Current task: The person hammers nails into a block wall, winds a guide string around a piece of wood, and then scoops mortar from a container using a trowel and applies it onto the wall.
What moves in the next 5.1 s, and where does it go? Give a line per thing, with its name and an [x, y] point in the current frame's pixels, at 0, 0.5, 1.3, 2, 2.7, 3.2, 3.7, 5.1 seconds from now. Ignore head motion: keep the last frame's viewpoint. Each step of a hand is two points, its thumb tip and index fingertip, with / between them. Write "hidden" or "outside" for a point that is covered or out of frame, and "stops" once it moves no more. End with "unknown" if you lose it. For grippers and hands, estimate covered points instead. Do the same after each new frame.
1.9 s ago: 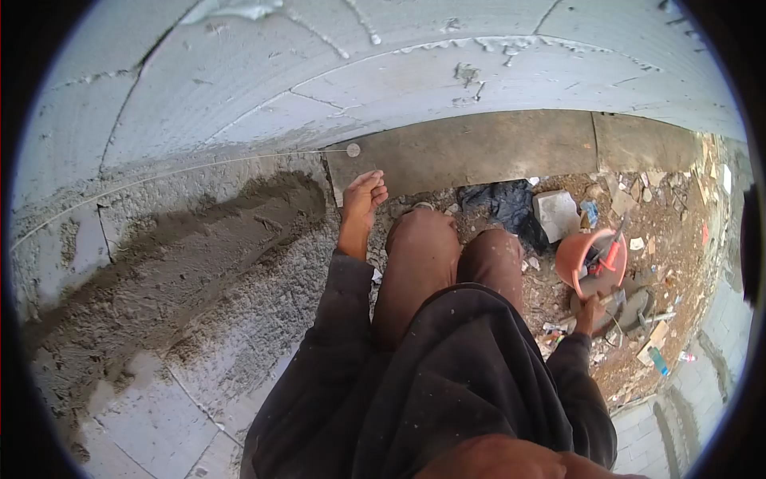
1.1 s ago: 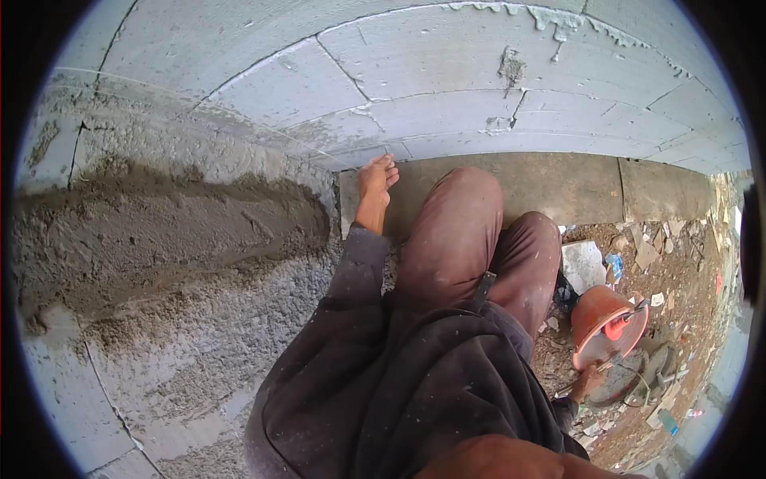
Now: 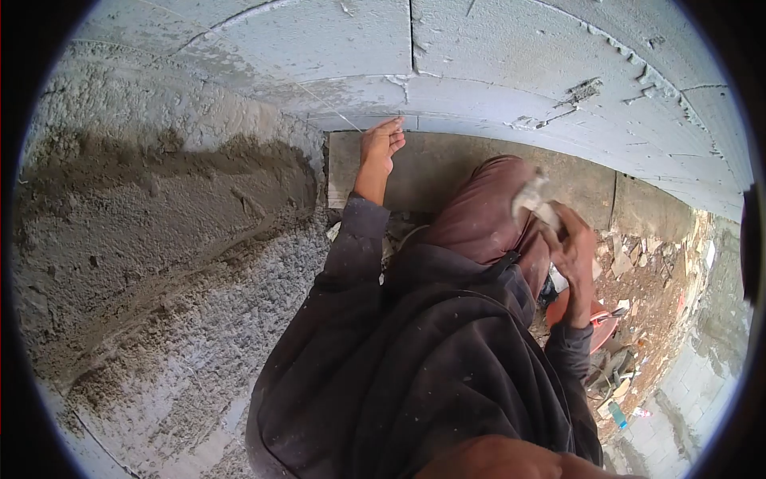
claw hammer with wooden handle: [545, 211] [448, 174] [446, 153] [443, 147] [444, 156] [452, 150] [446, 143] [446, 145]
left hand: [398, 119]/[399, 118] [398, 120]/[399, 118] [398, 125]/[401, 122] [351, 50]/[353, 51] stops
right hand: [545, 227]/[553, 203] [437, 181]/[432, 163] [439, 163]/[431, 145] [440, 154]/[434, 139] [434, 157]/[431, 141] [436, 154]/[432, 139] [442, 149]/[445, 142] [431, 148]/[434, 137]

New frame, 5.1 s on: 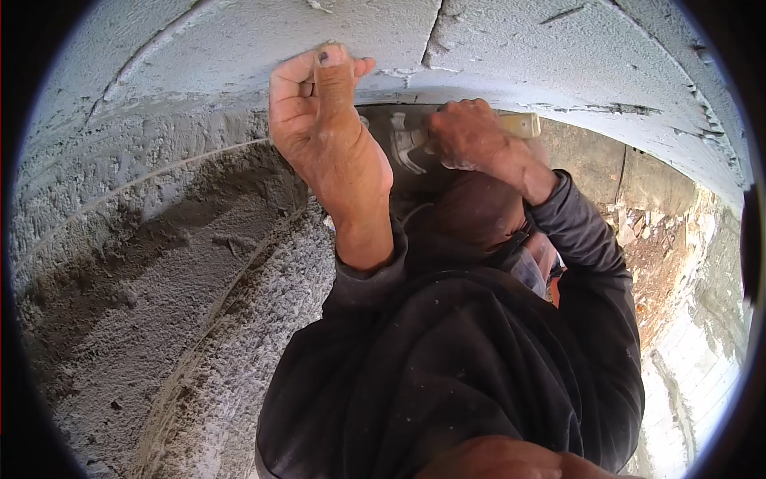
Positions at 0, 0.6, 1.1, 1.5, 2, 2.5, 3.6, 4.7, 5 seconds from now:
claw hammer with wooden handle: [452, 132] [453, 130] [454, 133] [453, 136] [480, 180] [496, 244] [514, 219] stops
orange plastic bucket: hidden hidden hidden hidden hidden [616, 325] [585, 306] [540, 314] [540, 314]
right hand: [439, 144]/[441, 130] [445, 146]/[447, 137] [438, 146]/[442, 131] [439, 147]/[442, 130] [477, 194]/[482, 177] [525, 281]/[539, 256] [563, 324]/[558, 314] [529, 306]/[531, 302] [529, 300]/[533, 294]

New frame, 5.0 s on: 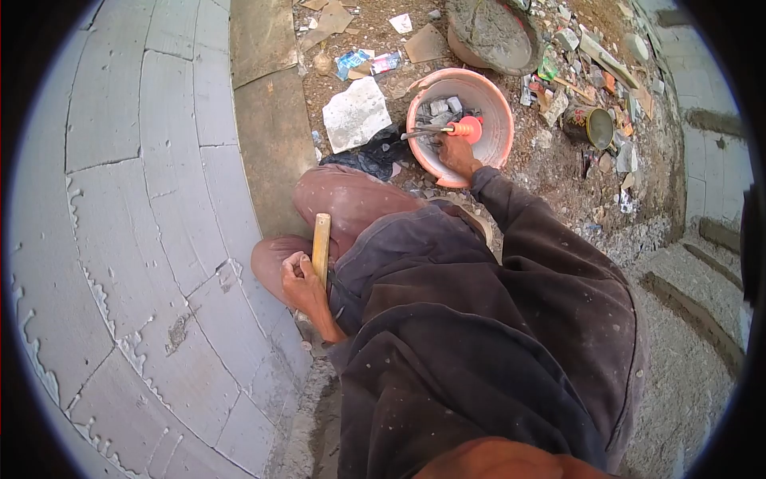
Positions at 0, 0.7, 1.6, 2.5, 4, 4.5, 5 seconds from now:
chisel with red hand guard: [452, 129] [452, 129] [452, 129] [491, 128] [479, 149] [485, 141] [485, 141]
dark long metal tool: [425, 133] [425, 133] [425, 133] [495, 116] hidden [508, 113] [508, 113]
right hand: [444, 147]/[437, 140] [435, 149]/[432, 146] [440, 146]/[439, 141] [485, 120]/[487, 118] [480, 103]/[481, 95] [437, 122]/[435, 110] [445, 117]/[445, 117]

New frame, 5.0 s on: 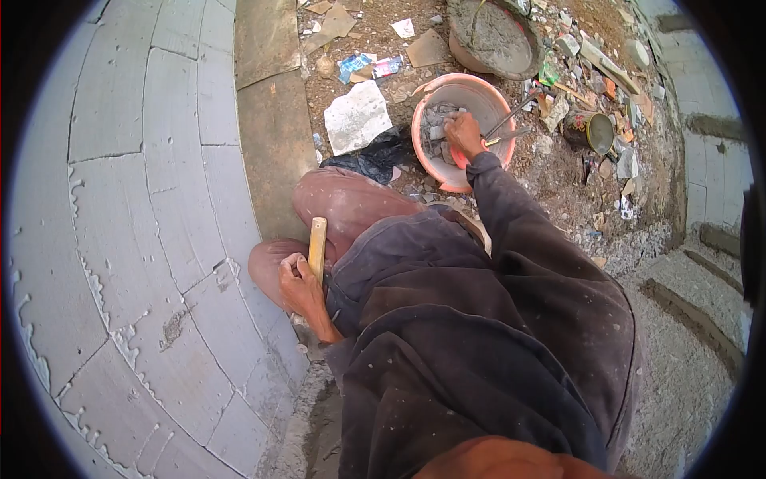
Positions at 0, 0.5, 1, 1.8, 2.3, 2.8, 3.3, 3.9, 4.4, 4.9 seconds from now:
right hand: [445, 121]/[446, 121] [439, 111]/[441, 113] [457, 103]/[454, 105] [448, 130]/[444, 128] [435, 125]/[438, 121] [448, 114]/[448, 120] [475, 102]/[473, 96] [432, 130]/[436, 130] [448, 119]/[450, 122] [445, 103]/[437, 110]

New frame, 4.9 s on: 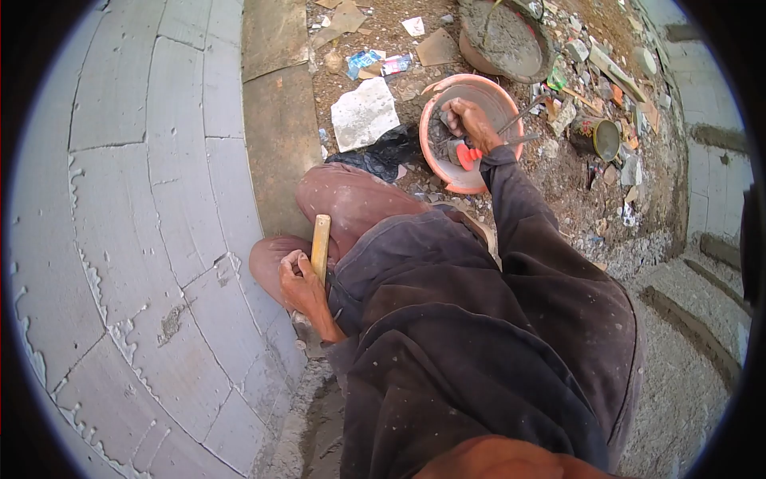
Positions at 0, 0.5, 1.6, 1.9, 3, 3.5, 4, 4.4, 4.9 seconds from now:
claw hammer with wooden handle: [320, 256] [320, 256] [337, 251] [342, 240] [317, 280] [306, 299] [298, 293] [290, 291] [293, 289]
small steel nail: hidden [308, 262] [276, 356] [272, 353] [270, 350] [270, 347] [269, 347] [270, 347] [267, 376]
left hand: [301, 257]/[298, 254] [309, 270]/[304, 254] [279, 358]/[276, 355] [276, 356]/[273, 352] [271, 353]/[270, 349] [271, 351]/[271, 348] [271, 350]/[270, 347] [271, 350]/[270, 347] [282, 380]/[280, 377]
right hand: [455, 103]/[446, 110] [303, 251]/[290, 228] [302, 321]/[285, 312] [324, 310]/[304, 308] [303, 357]/[289, 345] [297, 367]/[285, 355] [292, 357]/[282, 350] stops

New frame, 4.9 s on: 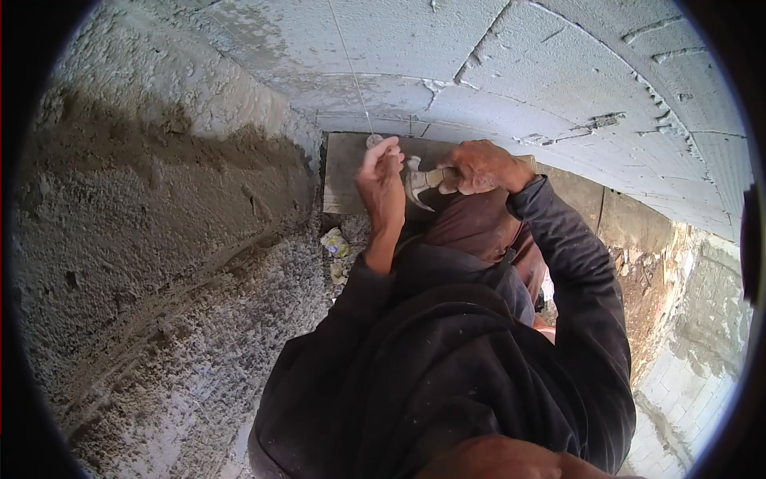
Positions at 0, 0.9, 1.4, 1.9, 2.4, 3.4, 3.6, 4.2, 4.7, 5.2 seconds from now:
claw hammer with wooden handle: [457, 174] [467, 179] [461, 158] [463, 178] [453, 151] [449, 153] [453, 150] [450, 149] stops
round plumb bob on string: [373, 141] [373, 141] [373, 141] [373, 141] [373, 141] [384, 145] [384, 143] [384, 126] stops
left hand: [400, 149]/[398, 141] [409, 127]/[408, 127] [408, 127]/[407, 125] [383, 132]/[374, 121] [309, 84]/[296, 51] [336, 61]/[304, 47] [333, 57]/[304, 47] [313, 66]/[298, 53] [328, 54]/[300, 51] [321, 58]/[303, 47]
right hand: [448, 186]/[443, 165] [459, 191]/[455, 172] [445, 174]/[450, 160] [449, 186]/[445, 170] [441, 169]/[444, 155] [445, 163]/[456, 155] [444, 163]/[452, 157] [440, 165]/[449, 159] [441, 167]/[450, 157] [438, 162]/[441, 148]

